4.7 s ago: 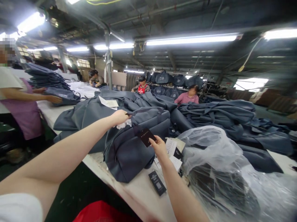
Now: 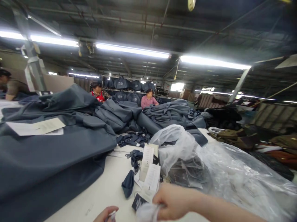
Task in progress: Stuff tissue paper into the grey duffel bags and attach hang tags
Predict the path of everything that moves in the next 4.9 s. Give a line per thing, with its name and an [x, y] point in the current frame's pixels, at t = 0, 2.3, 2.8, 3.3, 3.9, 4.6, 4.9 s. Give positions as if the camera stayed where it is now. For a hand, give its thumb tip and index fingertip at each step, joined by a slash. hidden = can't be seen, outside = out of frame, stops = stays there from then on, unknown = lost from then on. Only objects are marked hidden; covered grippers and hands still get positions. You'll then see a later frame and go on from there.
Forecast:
grey duffel bag: [169, 112] [164, 125] [119, 79] [93, 196] [99, 204] [104, 213] [108, 200]
crumpled white tissue paper: hidden hidden [81, 166] [89, 171] [97, 176] [87, 204] hidden
white tissue paper piece: [148, 213] [158, 108] [168, 84] [153, 123] [129, 187] [128, 173] [151, 192]
right hand: [158, 216]/[164, 212] [165, 110]/[166, 110] [160, 92]/[159, 97] [103, 205]/[104, 211] [121, 200]/[127, 196] [128, 179]/[130, 174] [147, 177]/[140, 188]

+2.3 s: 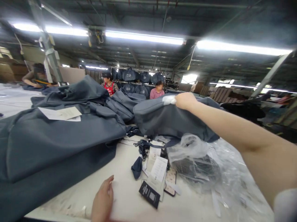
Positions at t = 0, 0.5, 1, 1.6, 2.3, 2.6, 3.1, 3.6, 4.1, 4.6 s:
grey duffel bag: [174, 118] [133, 68] [109, 174] [116, 180] [120, 187] [123, 178] [131, 174] [123, 193] [109, 183] [124, 189]
crumpled white tissue paper: hidden [100, 148] [106, 153] [113, 158] [106, 179] hidden hidden hidden hidden [100, 199]
white tissue paper piece: [169, 100] [183, 74] [165, 114] [140, 171] [139, 158] [160, 178] [168, 181] [127, 181] [111, 192] [116, 218]
left hand: [110, 185]/[115, 180] [110, 129]/[97, 118] [117, 149]/[112, 139] [120, 166]/[119, 142] [118, 176]/[113, 167] [123, 149]/[125, 144] [138, 136]/[135, 139] [114, 156]/[109, 161] outside [112, 200]/[113, 188]
right hand: [177, 103]/[178, 102] [174, 83]/[172, 88] [116, 183]/[118, 187] [134, 180]/[138, 178] [140, 163]/[141, 160] [157, 164]/[150, 173] [163, 194]/[169, 196] [132, 181]/[118, 168] [121, 187]/[109, 182] [128, 213]/[124, 220]

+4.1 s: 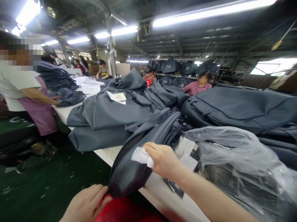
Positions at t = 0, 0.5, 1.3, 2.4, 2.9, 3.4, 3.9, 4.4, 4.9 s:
grey duffel bag: [142, 151] [152, 160] [155, 165] hidden [136, 156] [137, 153] [137, 150] [133, 152] [133, 153]
crumpled white tissue paper: hidden [135, 158] hidden hidden hidden [97, 170] [98, 166] [97, 166] [87, 192]
white tissue paper piece: [142, 157] [145, 173] hidden hidden hidden hidden hidden hidden hidden
folded grey shoulder strap with white band: hidden hidden hidden [181, 135] [168, 156] [167, 156] [189, 117] [146, 145] [109, 169]
left hand: [101, 192]/[108, 184] [142, 162]/[143, 156] [140, 152]/[140, 149] unknown
right hand: [150, 157]/[142, 150] [153, 175]/[150, 178] unknown

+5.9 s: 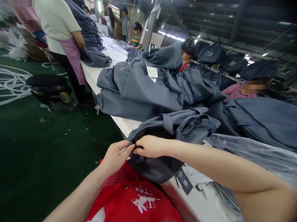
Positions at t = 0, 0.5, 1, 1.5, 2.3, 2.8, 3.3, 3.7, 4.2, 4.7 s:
grey duffel bag: [167, 147] [167, 147] [169, 150] [167, 149] [168, 149] [169, 150] [166, 146] [176, 159] [179, 143] [179, 142]
crumpled white tissue paper: [124, 151] [119, 164] [120, 175] [117, 168] [119, 167] [139, 128] [139, 120] [153, 133] hidden hidden
folded grey shoulder strap with white band: [138, 157] [142, 157] [141, 160] [142, 159] [144, 158] [143, 157] [151, 149] [151, 149] hidden hidden
left hand: [133, 145]/[133, 152] [131, 155]/[130, 157] [132, 157]/[126, 159] [123, 150]/[123, 152] [128, 162]/[127, 165] [142, 132]/[143, 125] [151, 123]/[145, 121] [163, 130]/[158, 129] [183, 129]/[185, 126] [196, 131]/[200, 133]
right hand: [134, 153]/[138, 151] [135, 150]/[139, 151] [146, 154]/[139, 158] [131, 154]/[135, 155] [132, 159]/[134, 163] [152, 162]/[149, 156] [184, 141]/[180, 131] [189, 162]/[186, 159] [221, 121]/[224, 105] [218, 131]/[213, 128]

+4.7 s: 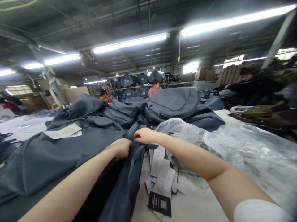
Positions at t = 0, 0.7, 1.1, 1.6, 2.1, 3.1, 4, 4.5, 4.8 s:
grey duffel bag: [118, 179] [105, 194] [100, 187] [84, 188] [86, 188] [93, 183] stops
bunch of black and white hang tags: [160, 204] [160, 204] [160, 204] [160, 204] [160, 204] [158, 218] [149, 178] [148, 187] [151, 203]
crumpled white tissue paper: hidden [109, 165] outside outside outside outside [122, 204] [133, 201] [140, 199]
left hand: [125, 154]/[130, 152] [110, 152]/[112, 150] outside [69, 217]/[64, 204] outside [137, 217]/[139, 214] [129, 197]/[132, 194] [153, 192]/[151, 182] [149, 197]/[150, 203]
right hand: [136, 141]/[135, 139] [132, 147]/[134, 144] [124, 138]/[127, 134] [98, 157]/[94, 152] [107, 164]/[108, 157] [160, 204]/[162, 202] [158, 169]/[153, 168] [153, 175]/[152, 178] [158, 178]/[156, 183]

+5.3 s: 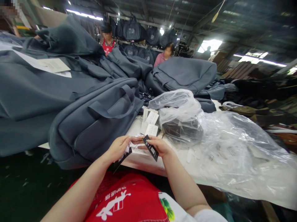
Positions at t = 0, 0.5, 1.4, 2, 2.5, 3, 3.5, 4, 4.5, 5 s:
bunch of black and white hang tags: [137, 152] [131, 164] [126, 161] [114, 174] [120, 163] [131, 149] [133, 146] [122, 157] [110, 176] [7, 141]
crumpled white tissue paper: [127, 149] [123, 155] [115, 154] [115, 147] [113, 146] [116, 155] [115, 147] [115, 140] [115, 155] hidden
left hand: [132, 137]/[137, 142] [128, 133]/[135, 137] [121, 131]/[122, 140] [105, 134]/[113, 141] [112, 127]/[114, 139] [120, 136]/[122, 125] [122, 140]/[111, 126] [120, 139]/[110, 120] [123, 151]/[128, 140] [60, 103]/[62, 113]
right hand: [147, 142]/[140, 140] [144, 149]/[133, 149] [136, 155]/[130, 154] [117, 169]/[114, 169] [119, 160]/[120, 161] [130, 145]/[130, 149] [132, 142]/[133, 143] [126, 155]/[123, 149] [133, 130]/[133, 133] [108, 112]/[109, 112]

